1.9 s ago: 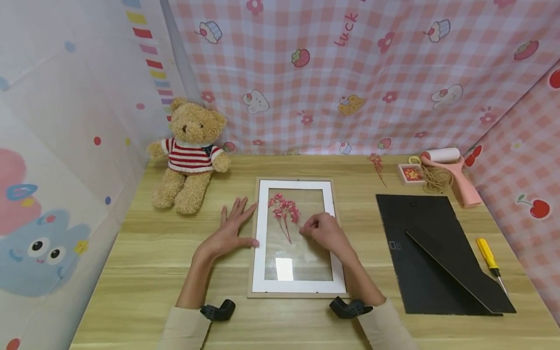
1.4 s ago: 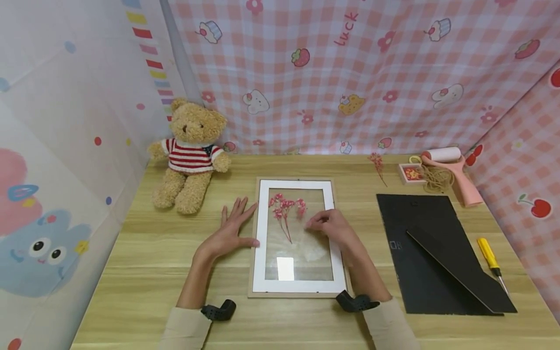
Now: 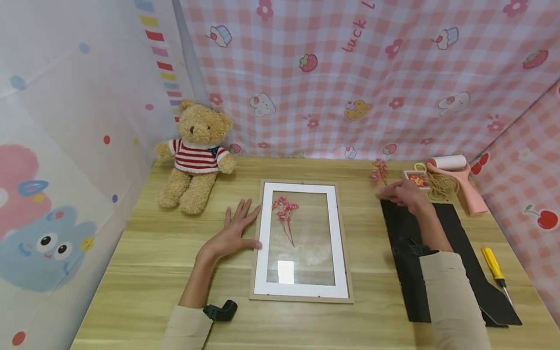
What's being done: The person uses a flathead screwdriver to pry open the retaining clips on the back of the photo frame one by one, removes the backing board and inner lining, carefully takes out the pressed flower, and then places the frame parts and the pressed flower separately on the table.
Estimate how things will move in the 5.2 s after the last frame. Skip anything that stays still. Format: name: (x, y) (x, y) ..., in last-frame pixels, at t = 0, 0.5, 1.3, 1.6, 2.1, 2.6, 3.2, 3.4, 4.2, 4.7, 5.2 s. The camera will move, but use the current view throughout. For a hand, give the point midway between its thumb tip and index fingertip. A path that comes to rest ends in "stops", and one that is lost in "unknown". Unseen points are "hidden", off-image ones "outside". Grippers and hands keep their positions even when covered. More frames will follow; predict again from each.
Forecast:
large pink pressed flower sprig: (285, 214) (285, 214) (285, 214) (285, 214) (285, 213) (284, 212) (287, 207) (287, 207) (324, 183) (347, 176) (357, 169)
right hand: (375, 191) (379, 184) (366, 187) (328, 202) (289, 233) (294, 234) (297, 231) (298, 230) (328, 205) (350, 195) (363, 186)

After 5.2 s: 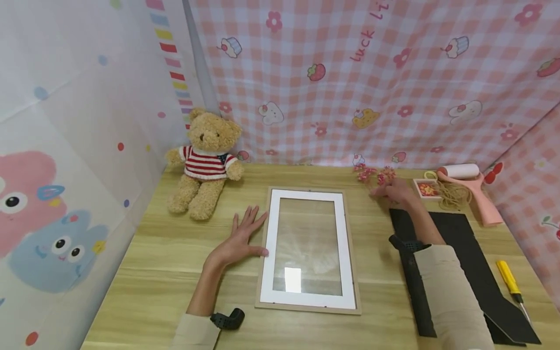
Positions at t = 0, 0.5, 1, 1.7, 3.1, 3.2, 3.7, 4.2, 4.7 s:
white mat board: (307, 248) (307, 248) (307, 248) (307, 248) (299, 248) (299, 248) (311, 244) (348, 249) (390, 258)
left hand: (267, 229) (267, 229) (268, 227) (263, 226) (261, 225) (261, 224) (268, 222) (299, 228) (337, 239)
right hand: (371, 194) (375, 193) (354, 199) (337, 224) (333, 234) (333, 233) (348, 230) (384, 239) (426, 250)

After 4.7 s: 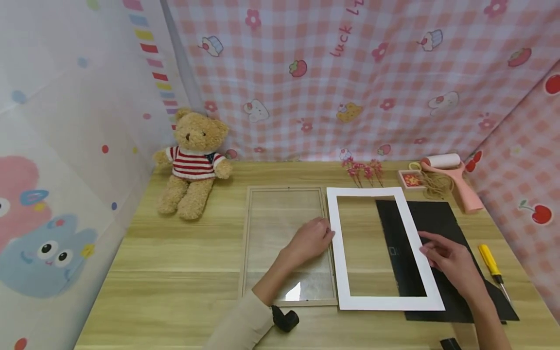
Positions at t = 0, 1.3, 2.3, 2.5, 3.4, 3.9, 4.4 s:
left hand: (327, 232) (320, 227) (247, 219) (247, 218) (247, 213) (246, 216) (245, 211)
right hand: (411, 238) (416, 240) (323, 226) stops

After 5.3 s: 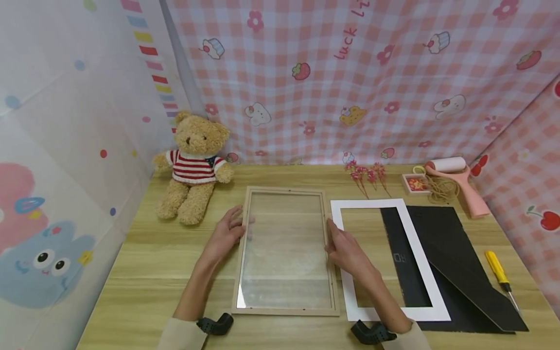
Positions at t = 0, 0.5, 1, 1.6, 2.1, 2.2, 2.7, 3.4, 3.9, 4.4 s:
clear frame pane: (285, 249) (285, 249) (285, 249) (285, 249) (285, 250) (285, 249) (283, 240) (247, 248) (194, 279) (174, 287)
left hand: (245, 215) (246, 220) (246, 224) (246, 227) (248, 228) (247, 226) (245, 222) (205, 225) (161, 245) (139, 261)
right hand: (324, 230) (324, 230) (322, 229) (322, 229) (323, 231) (323, 232) (321, 228) (289, 238) (241, 261) (219, 280)

